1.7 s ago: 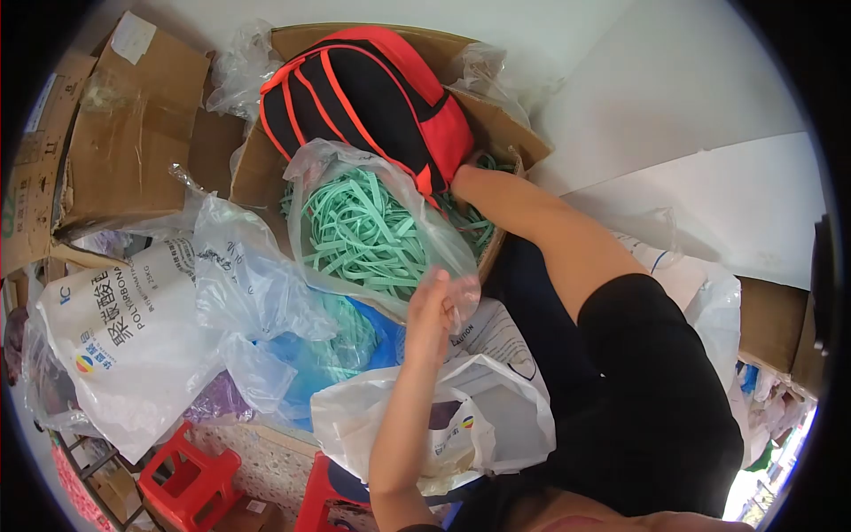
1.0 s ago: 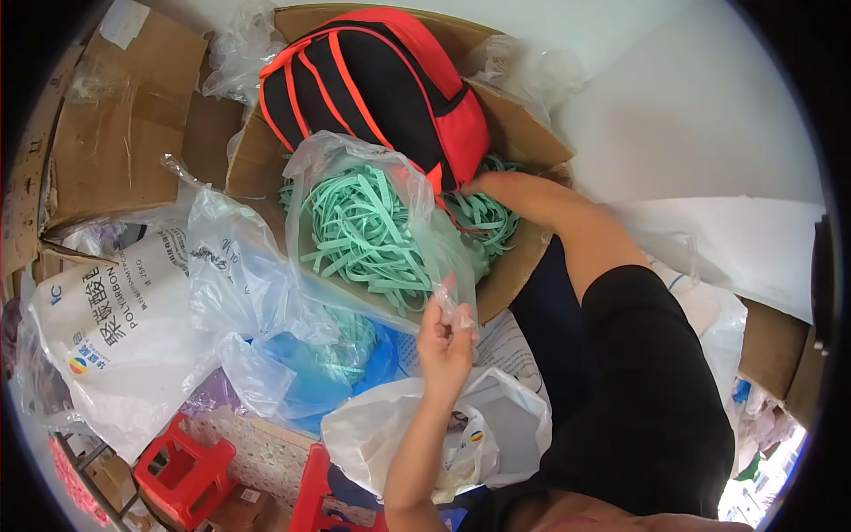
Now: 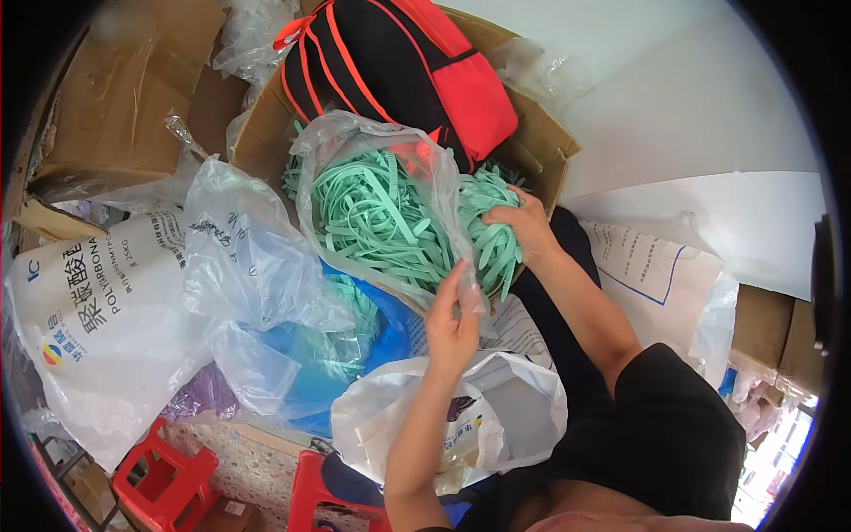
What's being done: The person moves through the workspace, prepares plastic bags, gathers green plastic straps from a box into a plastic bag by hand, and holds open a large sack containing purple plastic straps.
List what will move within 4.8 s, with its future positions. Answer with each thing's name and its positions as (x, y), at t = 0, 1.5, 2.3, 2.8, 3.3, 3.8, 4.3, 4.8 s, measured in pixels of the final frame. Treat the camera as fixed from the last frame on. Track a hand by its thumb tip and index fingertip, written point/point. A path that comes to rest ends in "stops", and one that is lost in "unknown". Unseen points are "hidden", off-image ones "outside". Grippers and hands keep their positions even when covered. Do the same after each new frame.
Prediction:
clear plastic bag of green straps: (383, 219) (406, 237) (426, 233) (417, 238) (426, 232) (425, 234) (417, 232) (401, 231)
bunch of green straps: (489, 226) (406, 215) (430, 242) hidden hidden hidden hidden hidden
left hand: (473, 293)/(463, 262) (535, 295)/(531, 279) (340, 229)/(336, 222) (284, 234)/(300, 248) (299, 251)/(306, 268) (377, 281)/(393, 302) (365, 270)/(384, 298) (365, 275)/(383, 301)
right hand: (489, 217)/(484, 190) (451, 258)/(435, 209) (432, 179)/(425, 167) (416, 201)/(412, 177) (453, 133)/(452, 123) (426, 129)/(419, 133) (511, 251)/(487, 219) (432, 263)/(466, 242)

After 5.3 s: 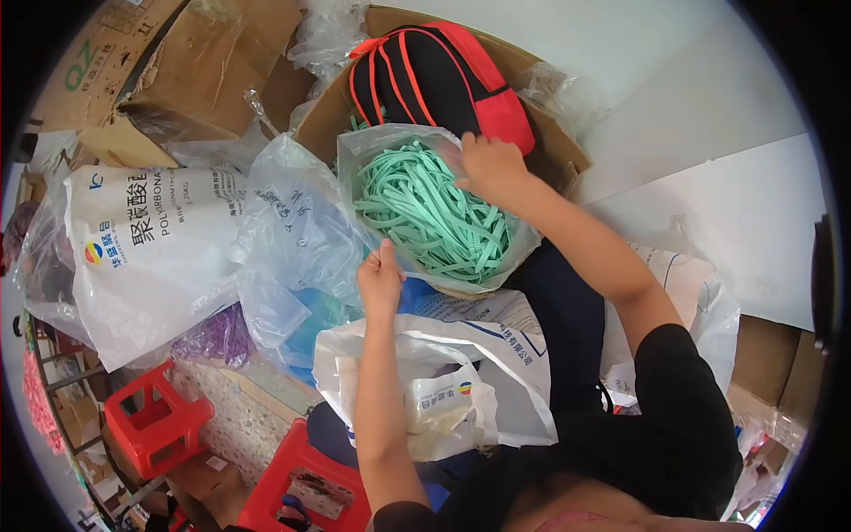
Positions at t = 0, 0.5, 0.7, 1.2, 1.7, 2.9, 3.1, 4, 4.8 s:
clear plastic bag of green straps: (432, 210) (435, 193) (419, 195) (433, 191) (439, 210) (442, 202) (443, 204) (441, 212) (441, 218)
bunch of green straps: hidden hidden hidden hidden hidden (527, 215) (531, 211) (505, 88) (454, 218)
left hand: (387, 240)/(398, 267) (383, 202)/(404, 234) (449, 173)/(464, 198) (528, 176)/(526, 206) (433, 210)/(443, 218) (395, 234)/(408, 259) (395, 237)/(406, 262) (387, 248)/(403, 263) (392, 245)/(406, 264)
right hand: (456, 167)/(475, 151) (444, 124)/(452, 140) (447, 135)/(445, 147) (500, 132)/(487, 136) (479, 135)/(477, 141) (504, 204)/(507, 203) (517, 203)/(517, 201) (534, 69)/(518, 55) (507, 204)/(504, 201)

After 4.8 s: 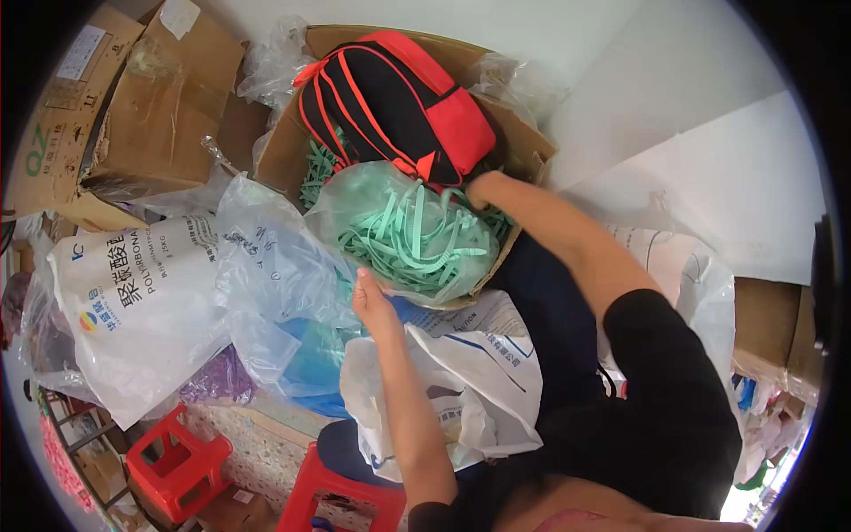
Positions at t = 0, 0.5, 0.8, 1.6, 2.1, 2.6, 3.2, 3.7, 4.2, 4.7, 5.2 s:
clear plastic bag of green straps: (406, 235) (411, 236) (408, 236) (406, 232) (398, 226) (405, 230) (404, 212) (402, 221) (409, 231) (424, 239) (397, 235)
white sack of purple straps: (448, 386) (448, 386) (448, 386) (448, 386) (448, 386) (418, 386) (432, 398) (420, 396) (418, 390) (418, 390) (405, 425)
bunch of green straps: hidden (486, 188) (485, 180) (399, 242) hidden hidden hidden hidden hidden hidden hidden
left hand: (361, 271)/(378, 287) (423, 258)/(398, 225) (395, 268)/(384, 249) (321, 180)/(315, 181) (310, 156)/(311, 168) (385, 311)/(365, 291) (421, 531)/(438, 503) (377, 489)/(374, 427) (410, 211)/(387, 193) (452, 410)/(408, 345) outside/(456, 495)
right hand: (477, 203)/(474, 201) (477, 211)/(470, 209) (497, 186)/(486, 178) (442, 215)/(450, 196) (380, 274)/(369, 266) (413, 166)/(413, 159) (414, 162)/(414, 156) (390, 153)/(399, 150) (429, 179)/(430, 152) (459, 175)/(455, 162) (424, 294)/(419, 283)

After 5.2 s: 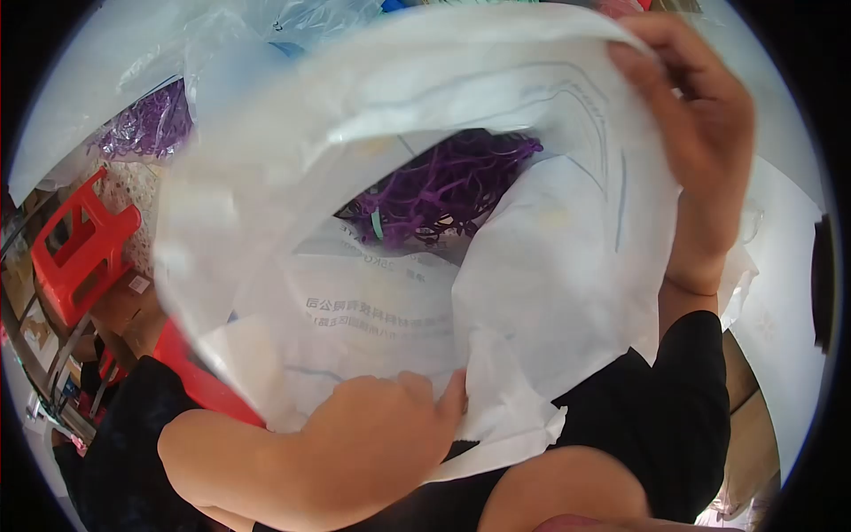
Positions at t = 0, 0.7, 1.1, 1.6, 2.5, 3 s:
clear plastic bag of green straps: (511, 6) outside outside outside outside hidden
white sack of purple straps: (425, 233) (392, 301) (401, 304) (396, 286) (402, 283) hidden
left hand: (407, 449)/(451, 378) (400, 498)/(433, 455) (400, 466)/(406, 450) (393, 439)/(403, 424) (436, 476)/(413, 463) unknown

